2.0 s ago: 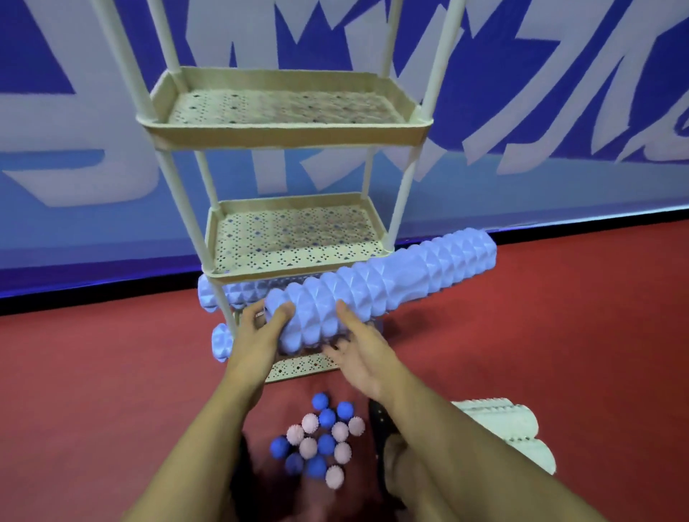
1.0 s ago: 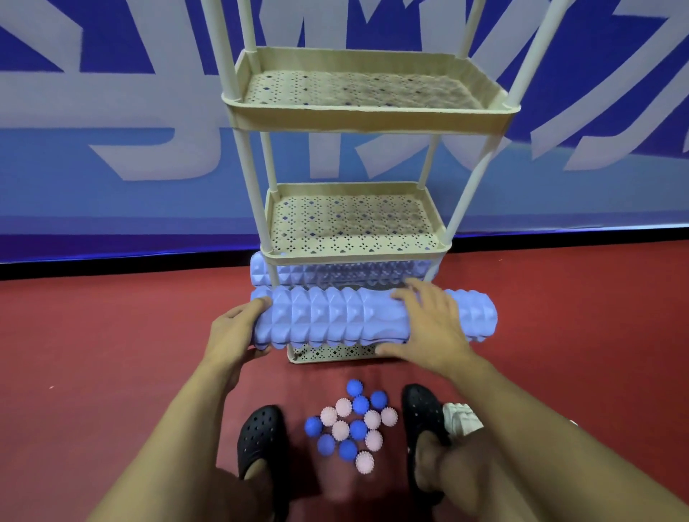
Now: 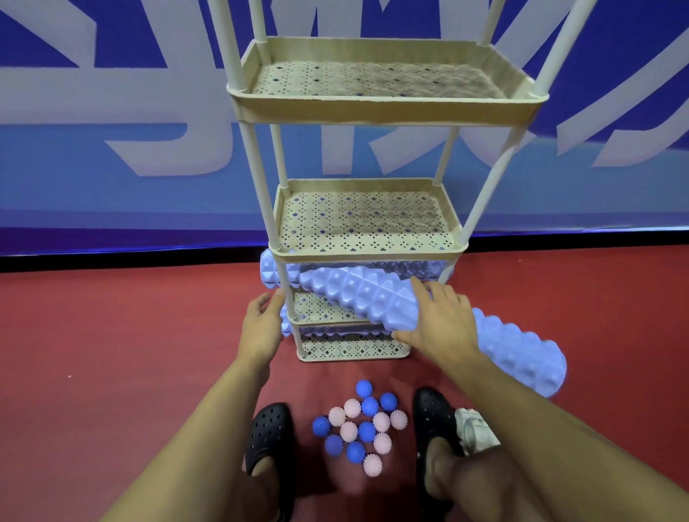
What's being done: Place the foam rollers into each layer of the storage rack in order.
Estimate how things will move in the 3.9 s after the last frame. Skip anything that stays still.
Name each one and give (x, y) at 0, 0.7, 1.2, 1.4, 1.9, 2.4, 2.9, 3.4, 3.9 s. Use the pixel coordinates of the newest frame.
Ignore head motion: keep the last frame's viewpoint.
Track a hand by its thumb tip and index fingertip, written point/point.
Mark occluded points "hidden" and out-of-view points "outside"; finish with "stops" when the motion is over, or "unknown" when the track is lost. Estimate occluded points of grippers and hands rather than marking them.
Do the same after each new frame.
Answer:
long blue foam roller: (415, 312) (380, 300) (363, 292) (354, 294) (342, 292) (335, 288) (312, 281) (312, 283) (359, 279)
left hand: (281, 281)/(281, 290) (284, 251)/(287, 259) (274, 239)/(275, 253) (265, 237)/(268, 250) (243, 232)/(262, 235) (236, 236)/(232, 229) (216, 253)/(225, 237) (211, 266)/(213, 266) (264, 274)/(258, 268)
right hand: (393, 337)/(415, 286) (353, 309)/(372, 284) (415, 288)/(463, 279) (428, 294)/(476, 298) (417, 293)/(462, 290) (411, 285)/(449, 286) (401, 277)/(429, 273) (412, 281)/(424, 273) (433, 279)/(466, 255)

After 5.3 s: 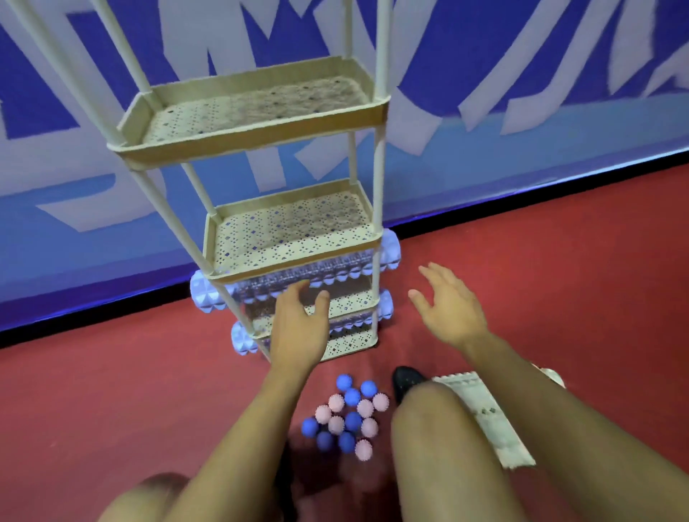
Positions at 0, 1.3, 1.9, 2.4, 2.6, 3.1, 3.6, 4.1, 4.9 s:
white foam roller: (490, 414) (520, 425) (525, 405) (531, 257) (451, 213) (261, 192) (254, 230) (296, 224) (284, 203)
left hand: (324, 289)/(310, 280) (539, 334)/(528, 320) (536, 328)/(523, 316) (485, 284)/(440, 239) (417, 269)/(369, 203) (212, 266)/(168, 193) (226, 278)/(201, 203) (257, 258)/(239, 229) (285, 273)/(275, 254)
right hand: (414, 292)/(421, 267) (496, 404)/(509, 431) (526, 389)/(516, 405) (516, 263)/(500, 264) (441, 214)/(426, 227) (265, 202)/(281, 245) (272, 260)/(284, 186) (294, 240)/(316, 195) (306, 206)/(308, 186)

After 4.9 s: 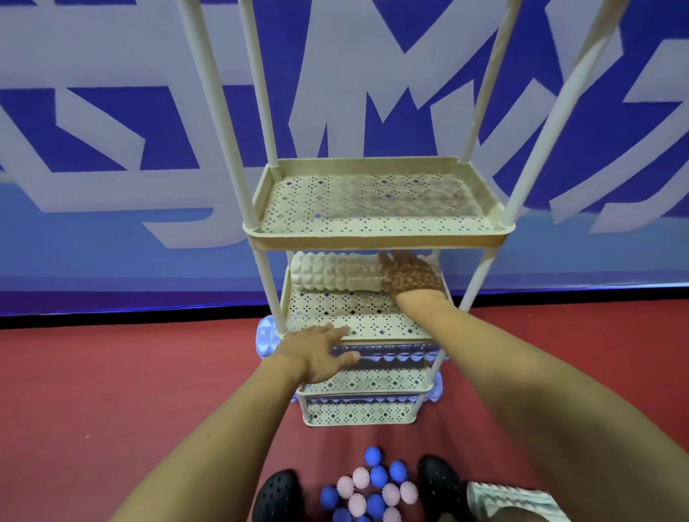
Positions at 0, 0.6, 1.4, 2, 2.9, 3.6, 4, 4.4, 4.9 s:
white foam roller: outside outside outside outside (629, 454) (472, 378) (386, 369) (375, 360) (382, 304)
left hand: (357, 353)/(347, 325) (446, 393)/(424, 359) (623, 494)/(591, 452) (597, 470)/(569, 439) (617, 422)/(575, 374) (454, 435)/(359, 342) (248, 377)/(265, 380) (258, 349)/(276, 361) (280, 282)/(249, 268)
right hand: (388, 285)/(392, 262) (465, 390)/(461, 358) outside/(590, 521) outside/(538, 497) (592, 471)/(595, 417) (519, 389)/(491, 357) (428, 418)/(405, 404) (364, 444)/(368, 345) (365, 337)/(372, 284)

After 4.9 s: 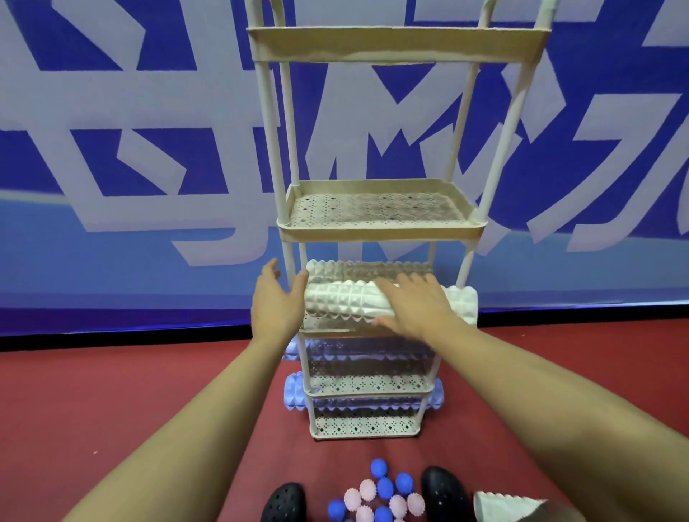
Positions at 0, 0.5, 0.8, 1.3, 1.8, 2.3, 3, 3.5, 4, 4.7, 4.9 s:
white foam roller: (385, 301) (375, 306) (372, 307) (363, 304) stops
white foam roller: outside outside outside outside outside outside outside (622, 476) (519, 351) (381, 325) (393, 314)
left hand: (304, 267)/(277, 261) (292, 261)/(285, 268) (294, 262)/(287, 268) (413, 337)/(398, 318) (573, 429)/(553, 417) (566, 432)/(543, 420) (569, 428)/(543, 416) (560, 378)/(545, 395) (422, 319)/(428, 344) (296, 286)/(300, 310) (302, 276)/(287, 288)
right hand: (372, 319)/(377, 277) (367, 316)/(377, 298) (368, 312)/(376, 293) (465, 398)/(460, 372) outside/(547, 518) outside outside (598, 468)/(623, 455) (607, 344)/(613, 336) (363, 355)/(364, 290) (375, 337)/(376, 284)

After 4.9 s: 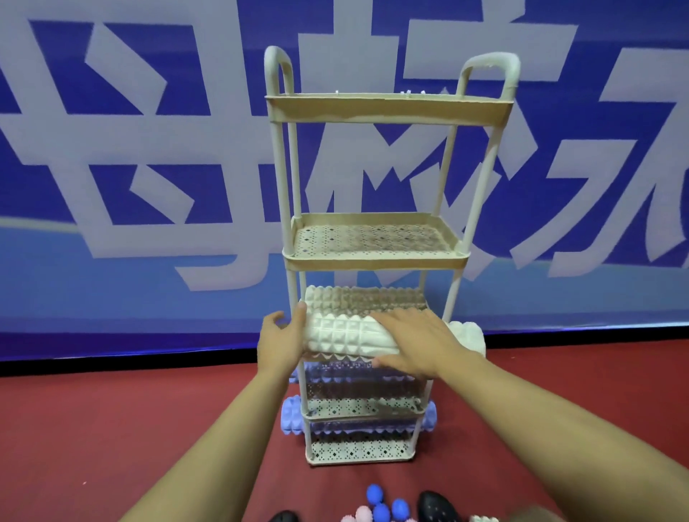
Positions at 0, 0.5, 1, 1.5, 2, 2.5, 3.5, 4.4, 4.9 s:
white foam roller: (388, 338) (369, 299) stops
white foam roller: outside outside outside outside outside outside outside outside (533, 377)
left hand: (304, 302)/(289, 313) (293, 284)/(288, 286) (296, 286)/(290, 288) (296, 290)/(291, 296) (446, 399)/(429, 367) (566, 456)/(540, 423) (573, 472)/(558, 471) (595, 466)/(580, 464) (513, 351)/(479, 356)
right hand: (372, 359)/(371, 310) (355, 312)/(359, 278) (359, 298)/(363, 279) (367, 313)/(378, 311) (471, 409)/(468, 377) outside/(557, 503) outside outside (562, 372)/(544, 368)

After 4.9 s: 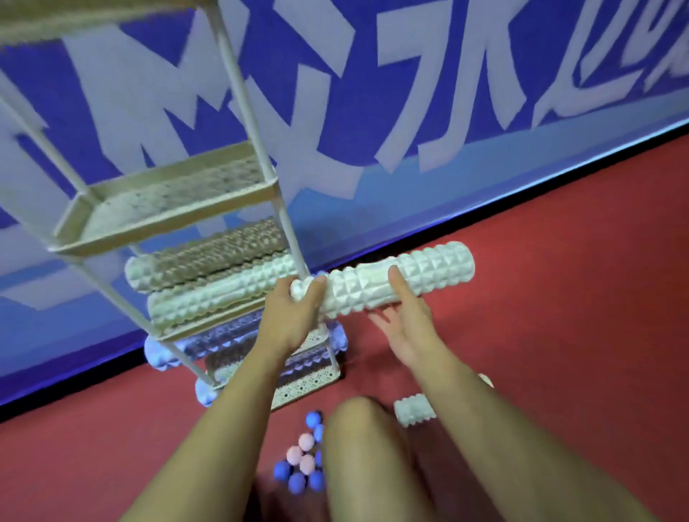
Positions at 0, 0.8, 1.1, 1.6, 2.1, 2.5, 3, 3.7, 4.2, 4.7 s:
white foam roller: (382, 281) (185, 221) (199, 194) (189, 177) (203, 179) (199, 175) (203, 164) stops
white foam roller: (422, 407) (422, 407) (422, 407) (422, 407) (422, 407) (422, 407) (422, 407) (422, 407) (443, 396) (447, 403)
left hand: (330, 270)/(313, 283) outside/(28, 253) outside/(1, 217) (23, 200)/(33, 217) (19, 208)/(30, 231) (41, 206)/(50, 220) (158, 242)/(140, 216) (403, 323)/(396, 305) (395, 343)/(389, 337) (380, 354)/(375, 353)
right hand: (386, 272)/(383, 271) (137, 272)/(114, 193) (141, 226)/(132, 163) (134, 198)/(126, 146) (168, 187)/(149, 151) (164, 181)/(159, 150) (206, 229)/(203, 198) (432, 361)/(429, 333) (440, 409)/(434, 381) (441, 418)/(432, 389)

